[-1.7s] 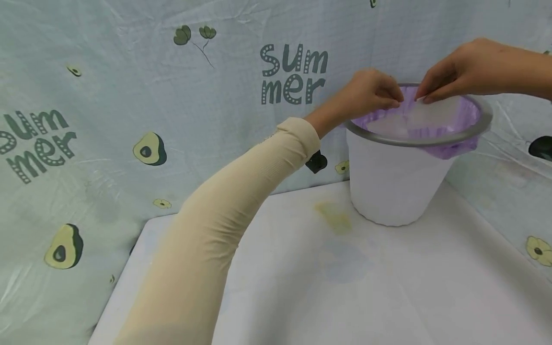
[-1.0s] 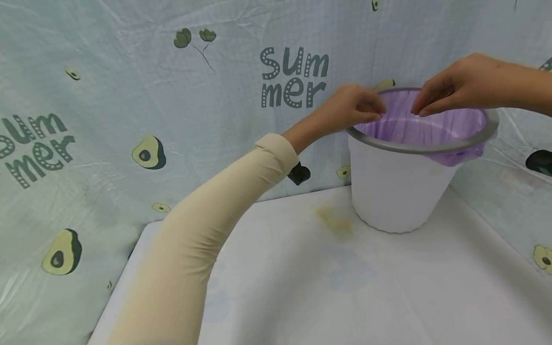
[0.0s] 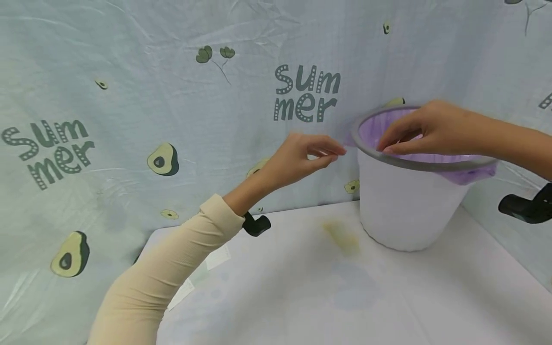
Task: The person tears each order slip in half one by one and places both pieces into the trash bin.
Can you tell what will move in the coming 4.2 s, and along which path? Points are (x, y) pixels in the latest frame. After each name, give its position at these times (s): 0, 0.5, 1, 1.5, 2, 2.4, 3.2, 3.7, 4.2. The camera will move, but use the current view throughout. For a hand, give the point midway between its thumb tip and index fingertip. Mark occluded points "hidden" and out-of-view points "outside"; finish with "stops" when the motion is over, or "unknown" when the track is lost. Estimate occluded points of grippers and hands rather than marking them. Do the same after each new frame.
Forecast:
left hand: (337, 156) (316, 184) (286, 204) (254, 211) (230, 224) (214, 234) (183, 259) (168, 272) (167, 276)
right hand: (381, 154) (358, 175) (338, 193) (320, 208) (303, 228) (287, 240) (257, 263) (237, 274) (225, 279)

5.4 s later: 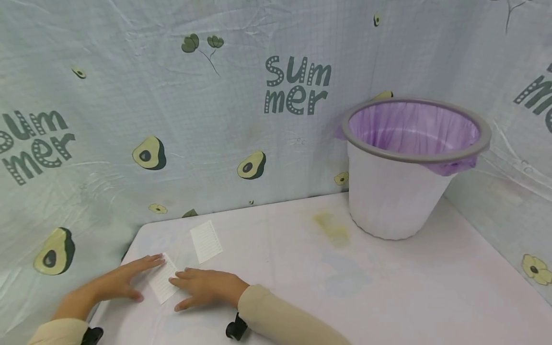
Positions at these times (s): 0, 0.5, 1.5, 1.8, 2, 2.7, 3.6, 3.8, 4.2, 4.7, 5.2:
white paper order slip: (162, 279) (162, 279) (164, 285) (162, 282) (162, 283) (164, 279) (184, 275) (191, 269) (205, 264) (214, 262) (222, 260)
left hand: (154, 280) (154, 285) (159, 277) (159, 277) (158, 278) (154, 281) (182, 259) (186, 254) (198, 251) (206, 249) (216, 248)
right hand: (168, 297) (171, 301) (173, 304) (174, 303) (174, 302) (169, 297) (186, 257) (193, 252) (205, 248) (212, 245) (223, 245)

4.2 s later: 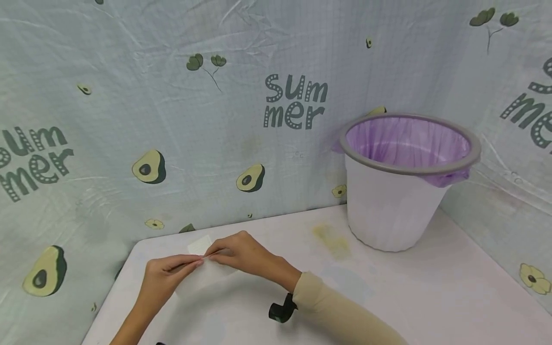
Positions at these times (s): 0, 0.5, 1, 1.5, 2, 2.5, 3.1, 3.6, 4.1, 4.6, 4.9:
white paper order slip: (205, 274) (214, 271) (223, 269) (235, 264) (250, 258) (265, 258) (285, 257) (292, 246) (298, 242) (303, 241) (307, 239)
left hand: (197, 262) (205, 260) (215, 258) (226, 254) (240, 248) (258, 246) (276, 245) (283, 235) (290, 230) (296, 227) (299, 224)
right hand: (204, 258) (212, 256) (223, 255) (235, 250) (248, 245) (264, 243) (282, 244) (290, 234) (296, 228) (302, 226) (305, 225)

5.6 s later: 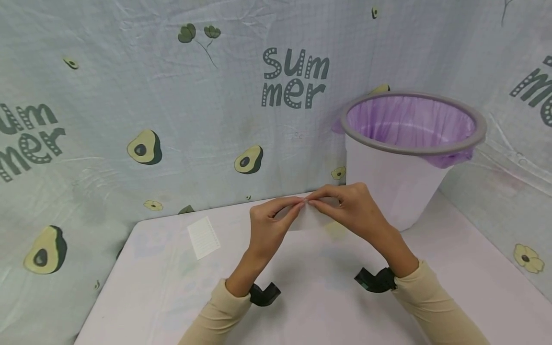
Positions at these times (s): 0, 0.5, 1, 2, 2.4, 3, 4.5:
white paper order slip: (308, 217) (316, 214) (328, 199) (335, 193) (335, 194) (337, 190) (359, 136)
left hand: (300, 203) (309, 199) (321, 189) (328, 182) (328, 182) (330, 177) (351, 118)
right hand: (307, 203) (315, 200) (327, 189) (333, 182) (333, 181) (336, 174) (358, 118)

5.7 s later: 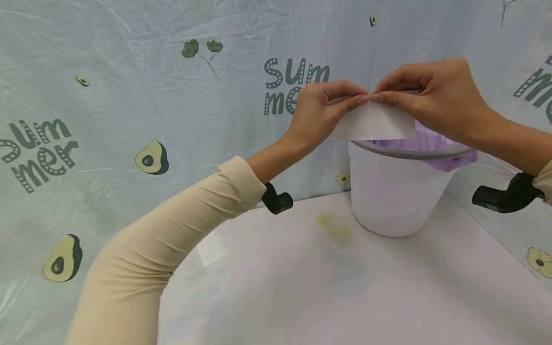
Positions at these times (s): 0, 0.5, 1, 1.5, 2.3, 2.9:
white paper order slip: (373, 119) (379, 108) (378, 111) (384, 106) (406, 97) hidden
left hand: (365, 98) (372, 87) (372, 87) (379, 80) (400, 78) unknown
right hand: (373, 97) (383, 85) (381, 89) (386, 80) (412, 71) unknown

